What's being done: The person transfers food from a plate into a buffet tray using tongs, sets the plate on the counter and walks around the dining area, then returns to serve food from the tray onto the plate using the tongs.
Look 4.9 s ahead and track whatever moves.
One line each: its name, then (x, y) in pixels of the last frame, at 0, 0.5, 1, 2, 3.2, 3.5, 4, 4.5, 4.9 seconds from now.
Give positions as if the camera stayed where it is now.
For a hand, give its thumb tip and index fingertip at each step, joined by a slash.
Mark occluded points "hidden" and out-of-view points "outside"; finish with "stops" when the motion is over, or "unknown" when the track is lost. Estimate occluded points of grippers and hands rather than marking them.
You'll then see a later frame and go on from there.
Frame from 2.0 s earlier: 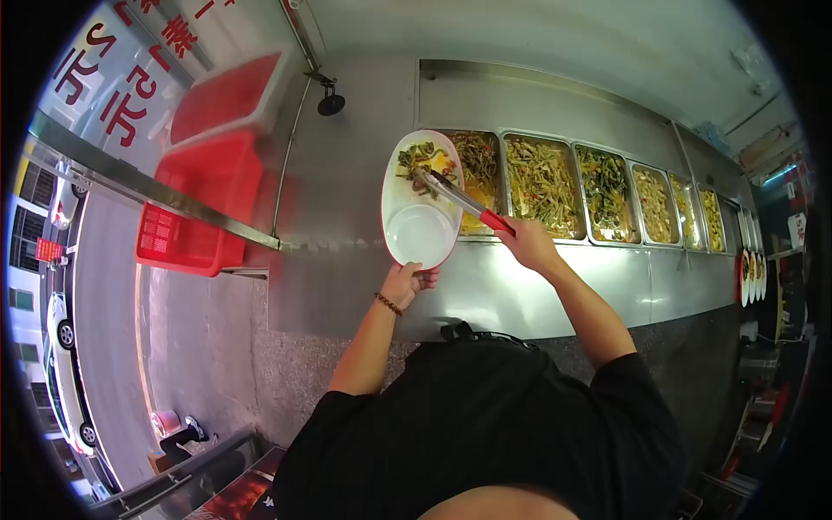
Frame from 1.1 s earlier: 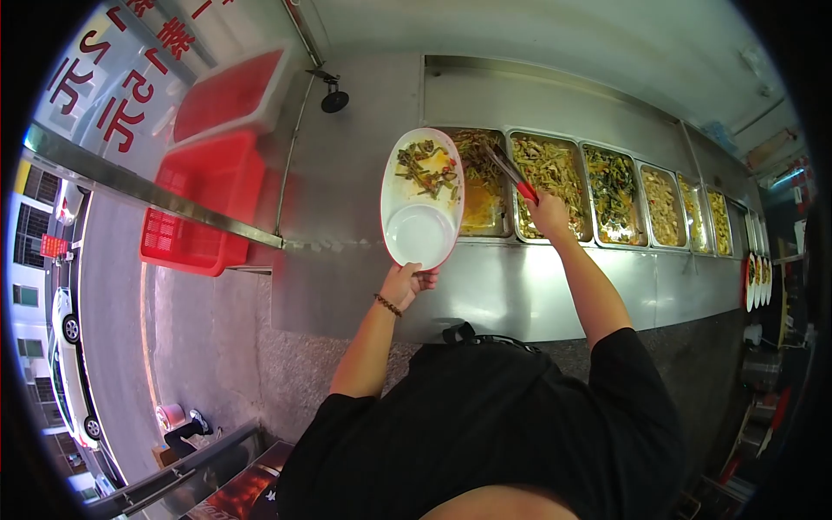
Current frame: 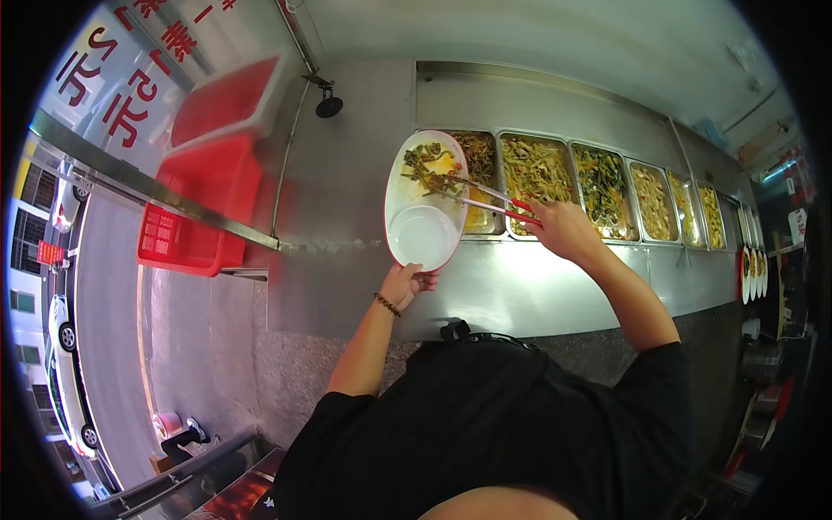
white oval plate with red rim: (426, 201) (425, 205) (430, 203) (429, 203) (428, 210) (433, 211) (425, 218) (418, 212) (416, 216)
metal tongs with red handles: (489, 199) (475, 190) (468, 173) (475, 191) (473, 186) (471, 185) (460, 213) (499, 169) (509, 171)
portion of stir-fried green vegetables: (432, 170) (429, 171) (435, 165) (436, 173) (437, 178) (442, 181) (432, 189) (429, 191) (426, 196)
right hand: (528, 225)/(536, 212) (508, 214)/(517, 203) (504, 204)/(516, 188) (508, 228)/(508, 227) (505, 221)/(514, 205) (501, 216)/(509, 202) (493, 245)/(496, 239) (521, 206)/(520, 204) (524, 200)/(531, 194)

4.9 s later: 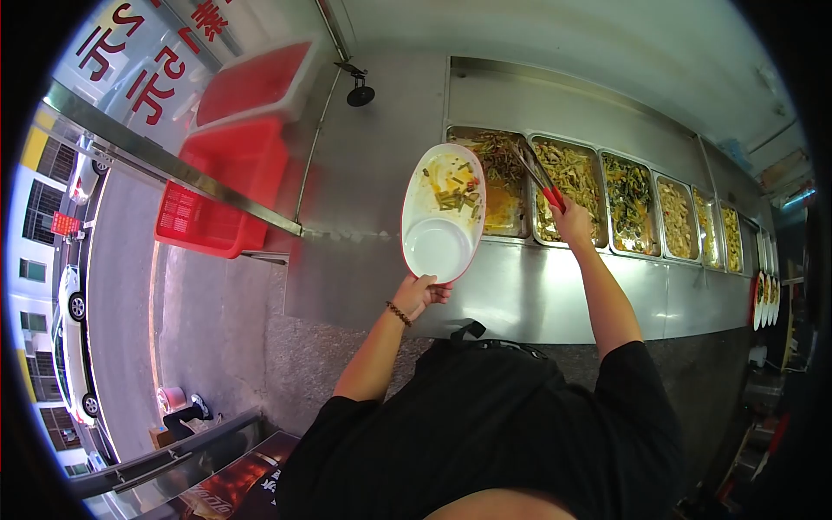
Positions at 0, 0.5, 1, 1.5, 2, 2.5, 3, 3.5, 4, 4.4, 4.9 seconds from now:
metal tongs with red handles: (539, 175) (494, 198) (503, 203) (542, 176) (514, 212) (498, 225) (497, 224) (505, 192) (538, 182) (501, 208) (500, 217)
portion of stir-fried green vegetables: (455, 194) (470, 190) (463, 192) (456, 193) (462, 192) (469, 193) (465, 187) (459, 178) (446, 179) (458, 178) (465, 180)
right hand: (552, 206)/(559, 201) (529, 232)/(536, 223) (533, 234)/(539, 228) (558, 208)/(567, 203) (548, 247)/(557, 240) (522, 263)/(538, 262) (526, 266)/(533, 251) (536, 235)/(532, 240) (549, 210)/(558, 206) (530, 245)/(538, 233) (533, 258)/(539, 245)

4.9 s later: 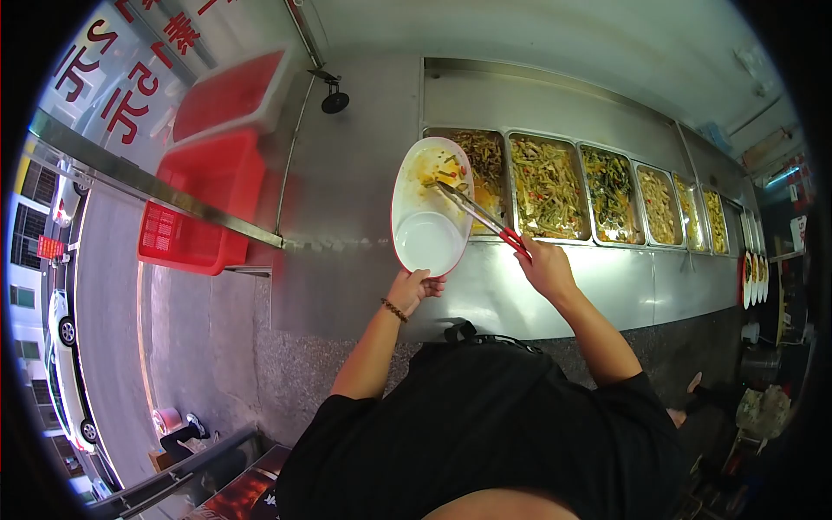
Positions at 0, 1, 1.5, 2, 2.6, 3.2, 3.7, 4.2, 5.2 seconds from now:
white oval plate with red rim: (432, 208) (429, 215) (422, 206) (419, 202) (434, 205) (438, 214) (430, 218) (425, 203) (399, 201)
metal tongs with red handles: (482, 217) (479, 220) (511, 172) (523, 180) (508, 183) (505, 156) (501, 194) (497, 187) (520, 182)
portion of stir-fried green vegetables: (445, 182) (440, 191) (437, 190) (434, 185) (451, 187) (454, 193) (446, 200) (435, 186) (406, 185)
left hand: (427, 270)/(436, 267) (424, 280)/(432, 274) (419, 270)/(428, 266) (416, 265)/(425, 261) (423, 270)/(430, 263) (423, 283)/(430, 275) (420, 281)/(428, 276) (416, 268)/(426, 264) (400, 262)/(411, 259)
right hand: (518, 256)/(523, 243) (518, 252)/(518, 238) (543, 215)/(536, 208) (540, 212)/(547, 203) (553, 190)/(550, 173) (558, 143)/(550, 131) (551, 202)/(547, 193) (541, 221)/(538, 223) (533, 213)/(540, 202)

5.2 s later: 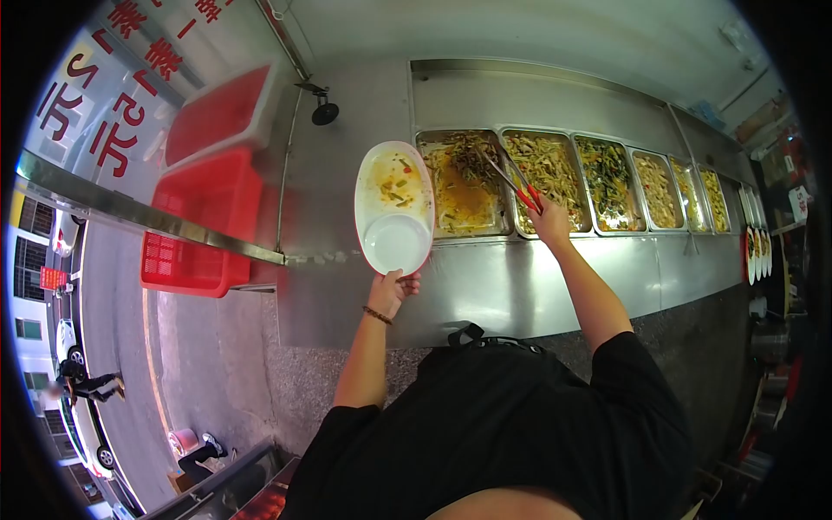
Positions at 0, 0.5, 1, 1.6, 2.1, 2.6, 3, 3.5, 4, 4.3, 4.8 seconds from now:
white oval plate with red rim: (394, 209) (387, 206) (399, 208) (407, 215) (412, 216) (412, 215) (411, 215) (410, 208) (408, 209) (412, 209) (419, 208)
metal tongs with red handles: (514, 179) (465, 196) (460, 189) (456, 216) (460, 214) (462, 200) (458, 208) (459, 188) (508, 171) (510, 173) (489, 207)
portion of stir-fried green vegetables: (399, 192) (392, 188) (403, 187) (414, 192) (420, 189) hidden hidden hidden hidden hidden hidden
left hand: (400, 270)/(410, 266) (389, 264)/(399, 261) (399, 274)/(409, 269) (410, 281)/(419, 274) (414, 281)/(423, 274) unknown
right hand: (529, 210)/(535, 198) (504, 226)/(503, 202) (499, 217)/(504, 198) (485, 248)/(495, 238) (494, 248)/(499, 233) (493, 234)/(501, 222) (492, 242)/(496, 229) (495, 227)/(492, 230) (525, 203)/(532, 197) (528, 207)/(535, 199) (527, 235)/(531, 225)

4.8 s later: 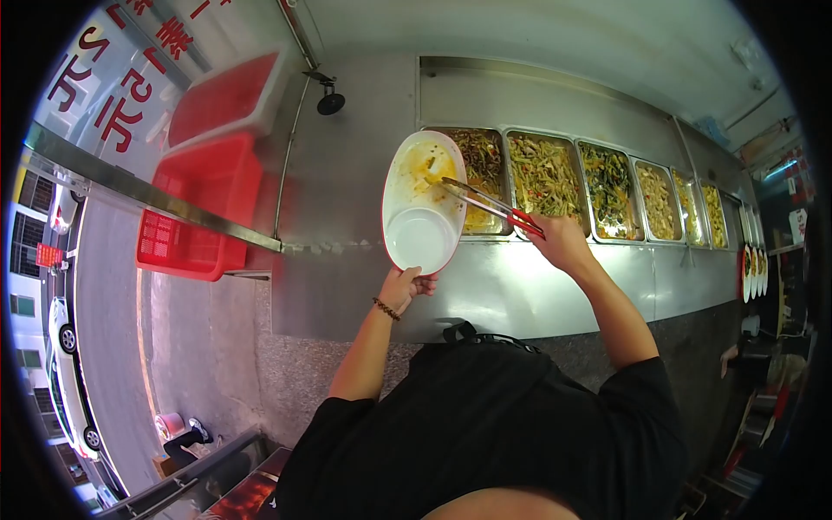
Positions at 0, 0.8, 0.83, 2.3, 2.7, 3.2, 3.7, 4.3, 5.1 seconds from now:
white oval plate with red rim: (424, 203) (422, 207) (422, 207) (428, 215) (422, 210) (408, 215) (391, 213) (394, 204) (390, 202)
metal tongs with red handles: (494, 207) (478, 207) (478, 205) (497, 203) (494, 203) (519, 170) (529, 183) (527, 198) (522, 197)
left hand: (419, 268)/(428, 264) (416, 274)/(425, 267) (416, 274)/(425, 267) (418, 279)/(427, 272) (414, 276)/(423, 269) (405, 278)/(414, 273) (397, 271)/(406, 268) (397, 260)/(404, 258) (396, 265)/(406, 271)
right hand: (530, 236)/(535, 227) (516, 239)/(518, 223) (516, 237)/(519, 222) (535, 221)/(545, 214) (534, 228)/(540, 237) (544, 201)/(543, 211) (543, 214)/(549, 209) (538, 235)/(548, 234) (527, 234)/(539, 231)

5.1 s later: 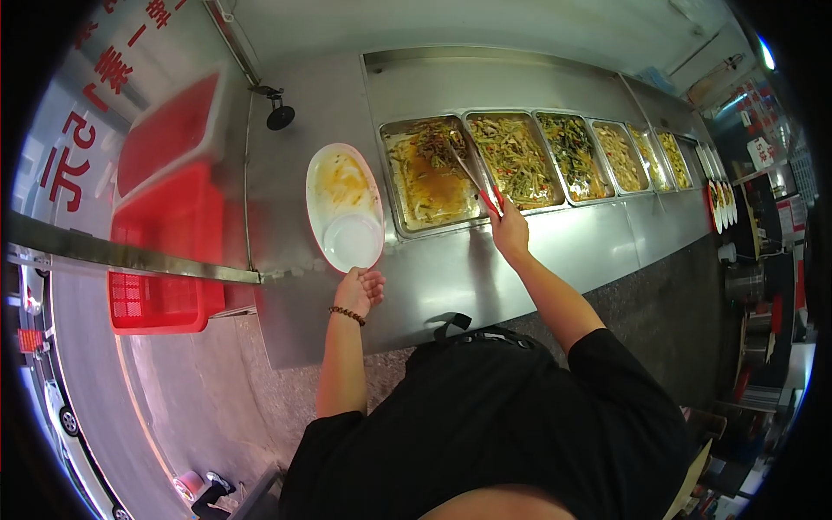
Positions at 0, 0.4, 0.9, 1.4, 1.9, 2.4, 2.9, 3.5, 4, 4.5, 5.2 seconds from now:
metal tongs with red handles: (477, 175) (485, 195) (489, 211) (507, 209) (507, 209) hidden hidden hidden hidden hidden hidden
left hand: (363, 270)/(375, 274) (399, 279)/(409, 284) (429, 283)/(438, 289) (538, 305)/(536, 314) (626, 373)/(622, 374) (643, 414)/(640, 417) (671, 390)/(669, 394) (687, 349)/(680, 352) (705, 352)/(699, 354) (713, 360)/(708, 362) (727, 309)/(724, 314)
right hand: (490, 211)/(502, 206) (499, 227)/(510, 222) (504, 243)/(514, 231) (596, 299)/(598, 289) (643, 401)/(640, 399) (639, 445)/(638, 442) (673, 430)/(672, 425) (697, 373)/(694, 371) (708, 373)/(707, 371) (709, 379)/(708, 377) (732, 323)/(730, 322)

